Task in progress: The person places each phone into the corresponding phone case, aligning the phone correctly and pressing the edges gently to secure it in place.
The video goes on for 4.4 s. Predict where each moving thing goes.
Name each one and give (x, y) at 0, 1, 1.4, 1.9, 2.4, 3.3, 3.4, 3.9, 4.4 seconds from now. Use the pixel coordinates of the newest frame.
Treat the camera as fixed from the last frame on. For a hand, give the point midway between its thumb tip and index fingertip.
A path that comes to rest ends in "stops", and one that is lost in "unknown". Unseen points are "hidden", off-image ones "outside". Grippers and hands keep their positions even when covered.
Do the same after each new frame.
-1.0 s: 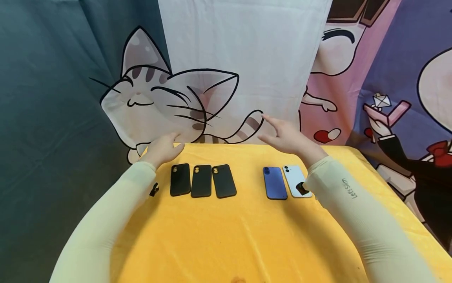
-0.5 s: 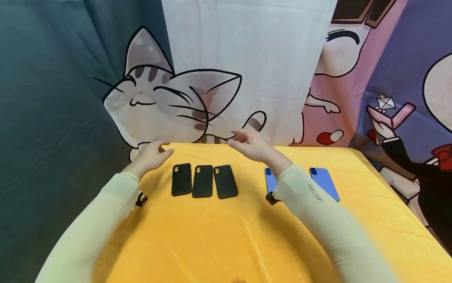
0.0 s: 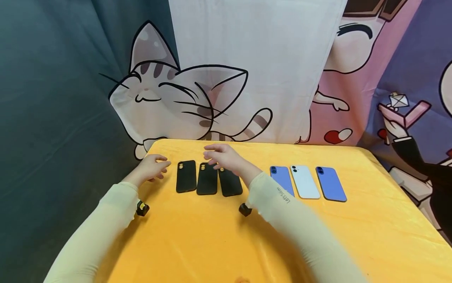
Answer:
black phone case: (186, 176) (186, 176) (186, 176) (186, 176) (183, 174) (190, 157) (193, 154) (211, 139) (240, 131)
left hand: (167, 160) (174, 168) (173, 168) (173, 171) (176, 172) (184, 154) (187, 152) (204, 138) (231, 132)
right hand: (203, 151) (184, 166) (190, 164) (190, 163) (190, 164) (198, 155) (200, 153) (219, 138) (250, 131)

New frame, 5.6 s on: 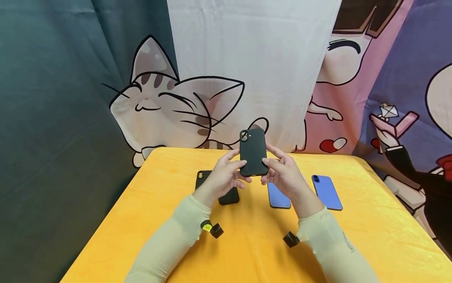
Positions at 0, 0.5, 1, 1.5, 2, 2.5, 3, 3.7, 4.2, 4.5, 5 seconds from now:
right hand: (264, 151) (263, 152) (262, 152) (264, 155) (278, 157) (280, 180) (281, 187) stops

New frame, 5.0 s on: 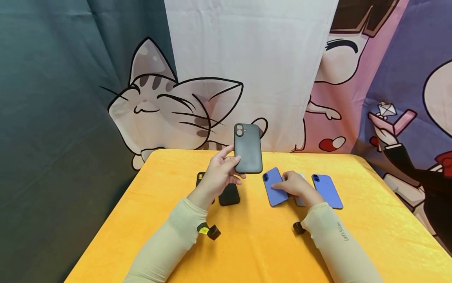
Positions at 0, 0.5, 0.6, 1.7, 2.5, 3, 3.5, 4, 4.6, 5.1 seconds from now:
blue phone: (275, 187) (274, 187) (274, 188) (277, 175) (270, 156) (266, 152) (255, 150) stops
right hand: (278, 187) (276, 185) (275, 184) (279, 170) (276, 153) (262, 146) (259, 149) (259, 148) stops

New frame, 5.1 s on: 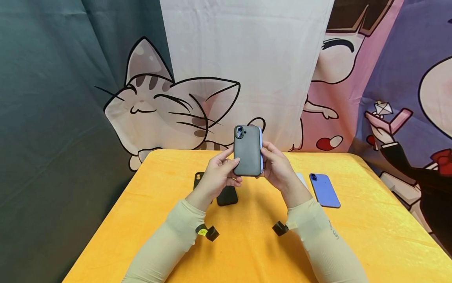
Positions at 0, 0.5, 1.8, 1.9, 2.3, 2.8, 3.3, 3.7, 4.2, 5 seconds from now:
blue phone: (250, 151) (248, 151) (247, 150) (246, 150) (242, 147) (242, 148) (242, 147) (243, 147) (251, 152) (251, 149)
left hand: (238, 152) (239, 153) (239, 162) (237, 161) (233, 158) (238, 160) (241, 159) (242, 159) (248, 163) (244, 162)
right hand: (258, 145) (256, 145) (255, 147) (253, 147) (248, 157) (248, 157) (247, 157) (248, 157) (258, 151) (260, 146)

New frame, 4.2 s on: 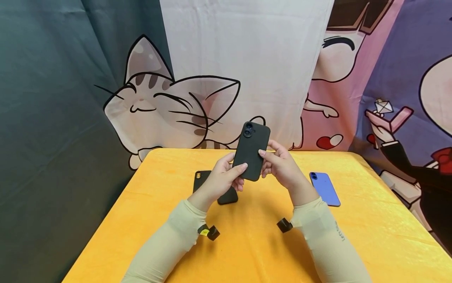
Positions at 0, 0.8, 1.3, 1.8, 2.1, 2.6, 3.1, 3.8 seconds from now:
black phone case: (251, 151) (251, 148) (253, 144) (252, 144) (252, 144) (251, 143) (247, 144) (243, 144)
blue phone: (251, 151) (251, 148) (253, 144) (252, 144) (252, 144) (251, 143) (247, 144) (243, 144)
left hand: (248, 162) (244, 160) (242, 156) (238, 152) (237, 152) (240, 154) (238, 156) (229, 149)

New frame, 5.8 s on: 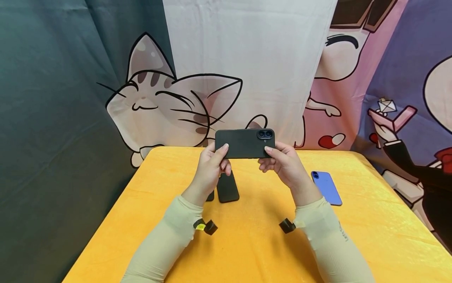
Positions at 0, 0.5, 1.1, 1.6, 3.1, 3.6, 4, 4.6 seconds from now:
black phone case: (244, 144) (244, 145) (241, 144) (235, 144) (236, 145) (234, 143) (232, 142) (231, 142)
blue phone: (244, 144) (244, 145) (241, 144) (235, 144) (236, 145) (234, 143) (232, 142) (231, 142)
left hand: (226, 150) (225, 146) (228, 152) (238, 159) (231, 153) (226, 150) (223, 149) (221, 148)
right hand: (264, 148) (265, 149) (262, 150) (254, 150) (259, 161) (252, 162) (248, 164) (244, 165)

